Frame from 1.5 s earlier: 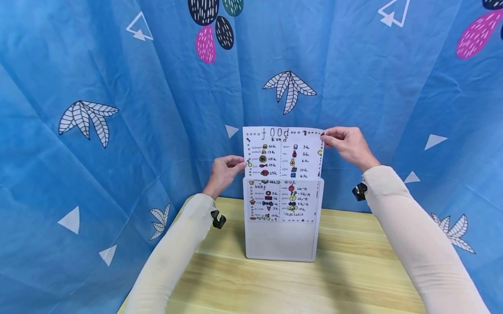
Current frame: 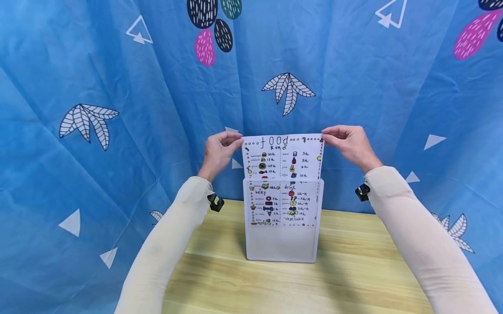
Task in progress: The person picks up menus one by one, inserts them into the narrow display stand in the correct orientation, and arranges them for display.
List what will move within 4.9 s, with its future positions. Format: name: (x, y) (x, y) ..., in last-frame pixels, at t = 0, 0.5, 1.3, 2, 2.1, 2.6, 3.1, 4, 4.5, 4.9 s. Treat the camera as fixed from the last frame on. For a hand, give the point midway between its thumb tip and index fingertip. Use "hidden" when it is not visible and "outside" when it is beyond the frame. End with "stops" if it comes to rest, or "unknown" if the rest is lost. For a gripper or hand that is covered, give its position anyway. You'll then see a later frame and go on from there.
hand-drawn paper food menu: (283, 183) (283, 186) (283, 191) (283, 193) (283, 195) (283, 197) (284, 199) (283, 202) (283, 205) (283, 208)
left hand: (240, 138) (240, 141) (241, 146) (241, 150) (241, 150) (242, 152) (243, 155) (243, 159) (244, 162) (244, 164)
right hand: (320, 134) (319, 138) (319, 144) (319, 147) (319, 148) (319, 151) (318, 154) (317, 159) (317, 163) (316, 164)

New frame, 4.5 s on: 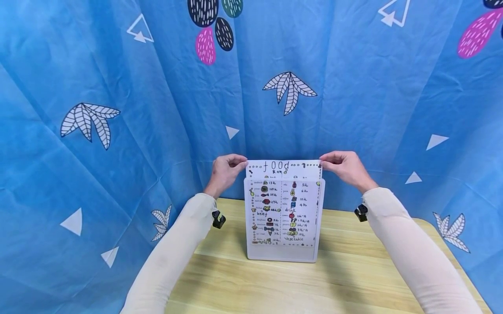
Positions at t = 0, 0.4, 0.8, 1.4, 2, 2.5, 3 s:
hand-drawn paper food menu: (284, 205) (284, 208) (284, 210) (283, 214) (283, 215) (284, 218) (284, 221)
left hand: (244, 162) (244, 164) (246, 166) (245, 170) (246, 171) (247, 175) (248, 179)
right hand: (318, 162) (317, 164) (317, 167) (317, 171) (317, 173) (317, 176) (316, 179)

